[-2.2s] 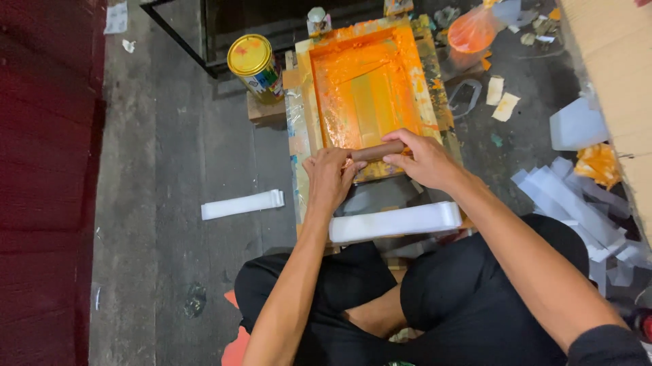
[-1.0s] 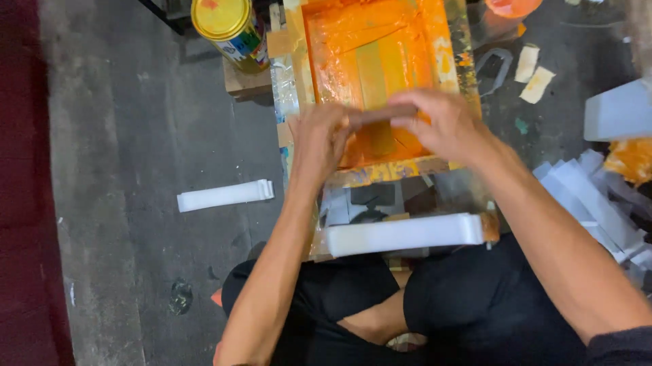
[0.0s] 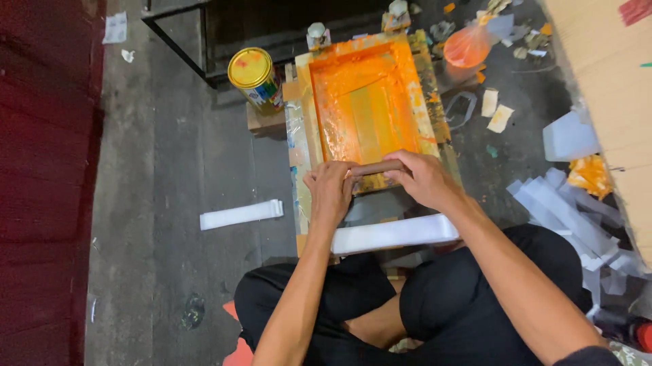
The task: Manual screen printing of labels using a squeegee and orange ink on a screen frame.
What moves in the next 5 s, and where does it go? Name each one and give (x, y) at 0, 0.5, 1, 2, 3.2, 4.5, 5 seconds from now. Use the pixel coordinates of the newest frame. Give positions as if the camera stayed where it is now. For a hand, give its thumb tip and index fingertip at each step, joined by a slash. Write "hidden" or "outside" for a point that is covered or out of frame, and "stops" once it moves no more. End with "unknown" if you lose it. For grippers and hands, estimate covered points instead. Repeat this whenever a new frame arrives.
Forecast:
wooden squeegee: (376, 168) (376, 174) (375, 175) (370, 138) (377, 171) (373, 144) (377, 172)
left hand: (356, 177)/(360, 170) (358, 183)/(359, 176) (354, 186)/(357, 175) (346, 148)/(353, 132) (356, 180)/(360, 171) (348, 155)/(355, 139) (353, 183)/(357, 170)
right hand: (389, 176)/(387, 163) (387, 180)/(387, 168) (388, 178)/(385, 168) (386, 136)/(374, 131) (390, 175)/(387, 164) (389, 143)/(377, 136) (393, 178)/(388, 170)

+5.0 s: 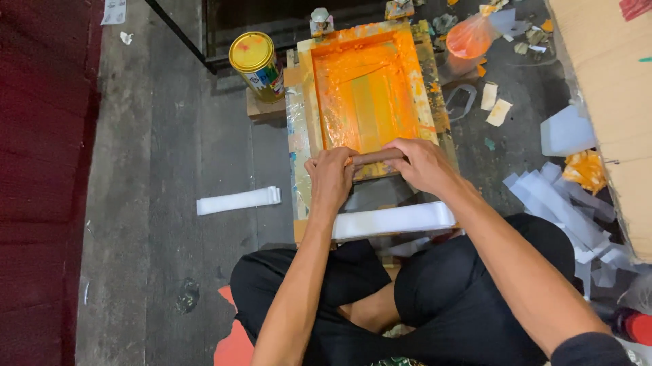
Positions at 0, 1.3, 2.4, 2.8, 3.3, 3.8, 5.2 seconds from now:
wooden squeegee: (377, 157) (365, 93) (378, 161) (377, 159) (376, 161) (368, 96) (373, 158)
left hand: (353, 168)/(358, 155) (343, 101)/(349, 85) (353, 169)/(363, 158) (356, 171)/(363, 160) (356, 169)/(362, 158) (347, 103)/(351, 94) (354, 165)/(359, 156)
right hand: (393, 162)/(388, 155) (385, 97)/(369, 80) (395, 166)/(388, 158) (392, 165)/(387, 153) (388, 163)/(384, 152) (382, 100)/(375, 88) (389, 161)/(383, 153)

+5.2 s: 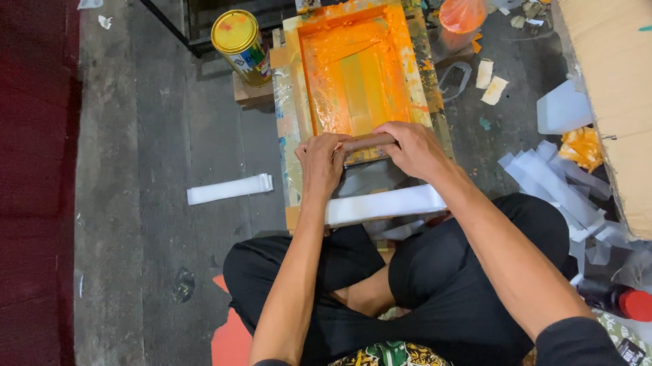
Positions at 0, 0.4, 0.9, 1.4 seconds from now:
wooden squeegee: (367, 142) (367, 142) (357, 85) (353, 72)
left hand: (348, 150)/(353, 141) (350, 149)/(353, 140) (333, 99)/(339, 82) (333, 76)/(338, 64)
right hand: (383, 144)/(377, 136) (383, 143)/(375, 136) (372, 87)/(366, 78) unknown

